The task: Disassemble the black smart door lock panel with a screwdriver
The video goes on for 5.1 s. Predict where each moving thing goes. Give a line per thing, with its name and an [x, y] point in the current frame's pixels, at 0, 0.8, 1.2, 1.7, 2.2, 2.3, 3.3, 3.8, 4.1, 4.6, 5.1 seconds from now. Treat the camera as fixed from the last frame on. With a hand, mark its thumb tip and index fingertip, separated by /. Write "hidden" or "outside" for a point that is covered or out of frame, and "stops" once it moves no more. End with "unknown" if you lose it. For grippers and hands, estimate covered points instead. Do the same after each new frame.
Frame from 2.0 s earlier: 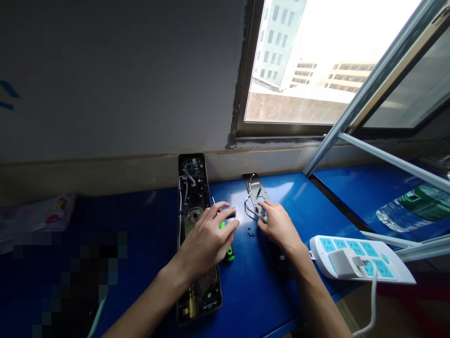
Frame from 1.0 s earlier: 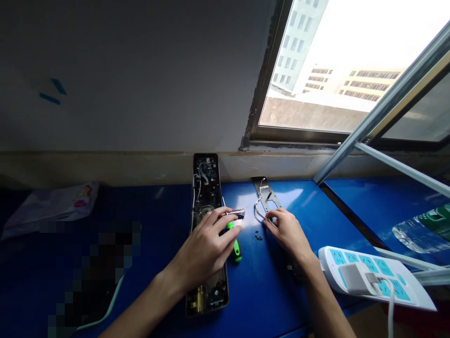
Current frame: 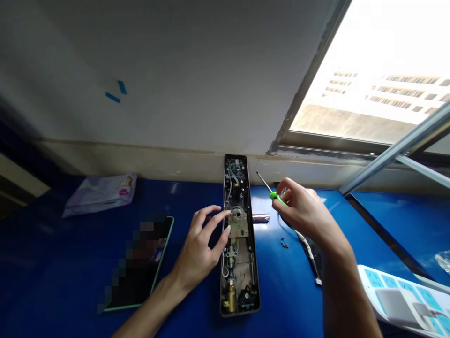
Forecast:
green and black screwdriver: [276, 199] [305, 204] [305, 212] [308, 212] [306, 204] [291, 207] [308, 205] [308, 207] [306, 205] [264, 227] [258, 234]
small square metal plate: [238, 225] [276, 220] [280, 219] stops
left hand: [225, 226]/[230, 213] [274, 215]/[278, 210] [280, 215]/[279, 212] [283, 218]/[280, 210] [270, 213]/[269, 207] [250, 216]/[252, 206] [286, 219]/[287, 223] [284, 218]/[282, 220] [281, 213]/[279, 212] [227, 217]/[233, 207] [220, 238]/[225, 219]
right hand: [275, 202]/[278, 200] [300, 205]/[294, 194] [286, 219]/[288, 214] [289, 218]/[291, 212] [288, 210]/[284, 211] [277, 214]/[272, 215] [291, 207]/[293, 202] [289, 208]/[290, 203] [288, 208]/[287, 205] [259, 236]/[253, 236] [255, 236]/[248, 227]

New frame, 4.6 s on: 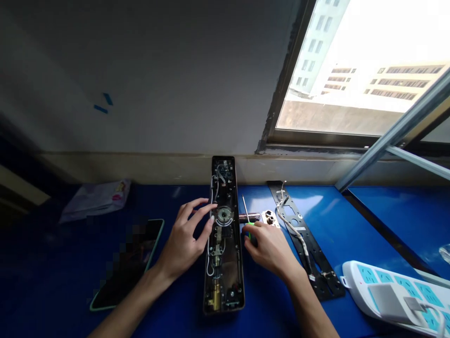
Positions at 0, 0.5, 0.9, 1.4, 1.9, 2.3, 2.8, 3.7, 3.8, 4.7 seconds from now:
green and black screwdriver: [250, 227] [248, 234] [248, 230] [246, 231] [247, 231] [247, 231] [246, 230] [246, 231] [246, 231] [264, 198]
left hand: [211, 218]/[217, 208] [205, 239]/[210, 221] [201, 239]/[198, 212] [192, 252]/[191, 225] [195, 259]/[195, 232] [189, 261]/[187, 234] [195, 262]/[192, 235] [199, 272]/[196, 244] [198, 271]/[194, 244] [205, 256]/[200, 231]
right hand: [248, 236]/[242, 237] [244, 237]/[238, 228] [245, 235]/[239, 220] [244, 235]/[238, 221] [244, 235]/[238, 221] [244, 235]/[238, 221] [244, 235]/[237, 221] [243, 236]/[236, 222] [244, 235]/[236, 221] [262, 204]/[266, 196]

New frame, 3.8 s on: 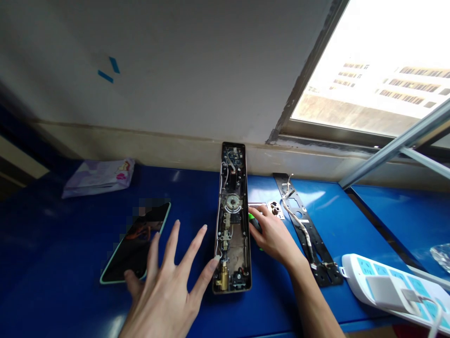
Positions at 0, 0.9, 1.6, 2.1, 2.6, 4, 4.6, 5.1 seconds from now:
green and black screwdriver: [252, 219] [277, 187] [252, 189] [238, 188] [234, 196] [232, 196] [235, 197] [236, 197]
left hand: [206, 253]/[201, 227] [214, 239]/[208, 215] [225, 234]/[226, 208] [224, 232]/[226, 208] [218, 232]/[210, 199] [203, 219]/[197, 196] [217, 227]/[204, 193] [212, 219]/[201, 190]
right hand: [250, 223]/[242, 209] [276, 193]/[278, 186] [245, 182]/[251, 174] [227, 179]/[236, 179] [217, 183]/[222, 181] [215, 181]/[223, 185] [210, 182]/[225, 188] [214, 181]/[225, 187]

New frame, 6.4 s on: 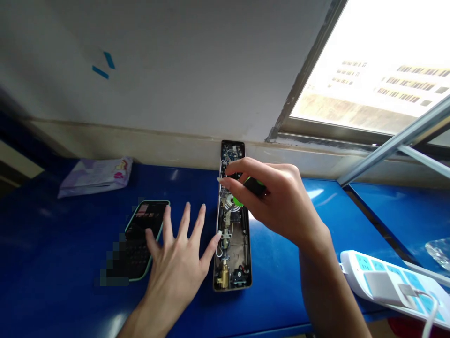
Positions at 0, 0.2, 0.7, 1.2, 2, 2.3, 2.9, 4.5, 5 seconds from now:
left hand: [211, 232]/[204, 206] [209, 235]/[203, 210] [210, 236]/[198, 212] [211, 236]/[196, 210] [214, 235]/[204, 205] [218, 239]/[216, 209] [209, 239]/[209, 219] unknown
right hand: [221, 185]/[224, 180] [224, 183]/[226, 181] [224, 183]/[225, 184] [224, 182]/[227, 183] [224, 184]/[223, 182] [229, 187]/[217, 181] [238, 186]/[220, 175] [221, 189]/[223, 184] [222, 188]/[223, 184]

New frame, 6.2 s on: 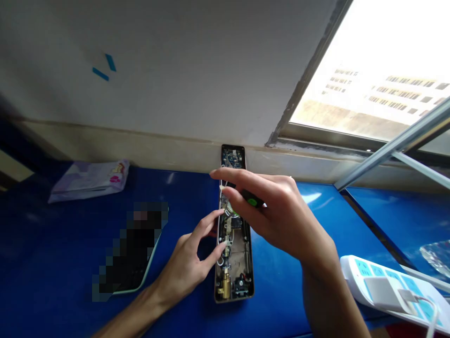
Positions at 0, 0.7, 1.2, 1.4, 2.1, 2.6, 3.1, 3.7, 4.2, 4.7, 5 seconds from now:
left hand: [223, 241]/[221, 210] [224, 241]/[222, 211] [218, 239]/[209, 209] [216, 238]/[202, 210] [189, 228]/[181, 209] [219, 233]/[210, 210] [222, 230]/[211, 203] [221, 228]/[205, 198] [220, 229]/[205, 196] [218, 228]/[204, 200] [218, 229]/[206, 200]
right hand: [225, 194]/[210, 179] [223, 195]/[228, 196] [232, 196]/[229, 185] [229, 195]/[231, 188] [227, 196]/[231, 195] [228, 196]/[233, 196] [239, 200]/[225, 184] [233, 195]/[228, 183] [229, 193]/[228, 184] [231, 193]/[230, 184] [233, 190]/[230, 184]

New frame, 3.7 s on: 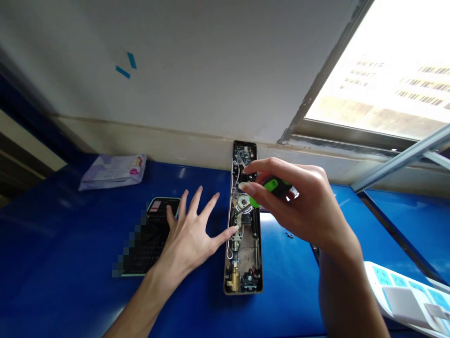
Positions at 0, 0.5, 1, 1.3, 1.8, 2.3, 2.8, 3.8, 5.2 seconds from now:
left hand: [231, 224]/[216, 193] [231, 224]/[217, 192] [228, 224]/[216, 195] [228, 224]/[217, 196] [221, 238]/[209, 212] [219, 239]/[210, 212] [218, 240]/[214, 216] [220, 241]/[217, 212] [223, 239]/[220, 205]
right hand: [248, 190]/[242, 179] [244, 188]/[242, 180] [245, 188]/[244, 180] [247, 186]/[244, 180] [258, 192]/[240, 178] [259, 193]/[239, 180] [261, 191]/[241, 178] [243, 190]/[244, 181] [255, 184]/[242, 174]

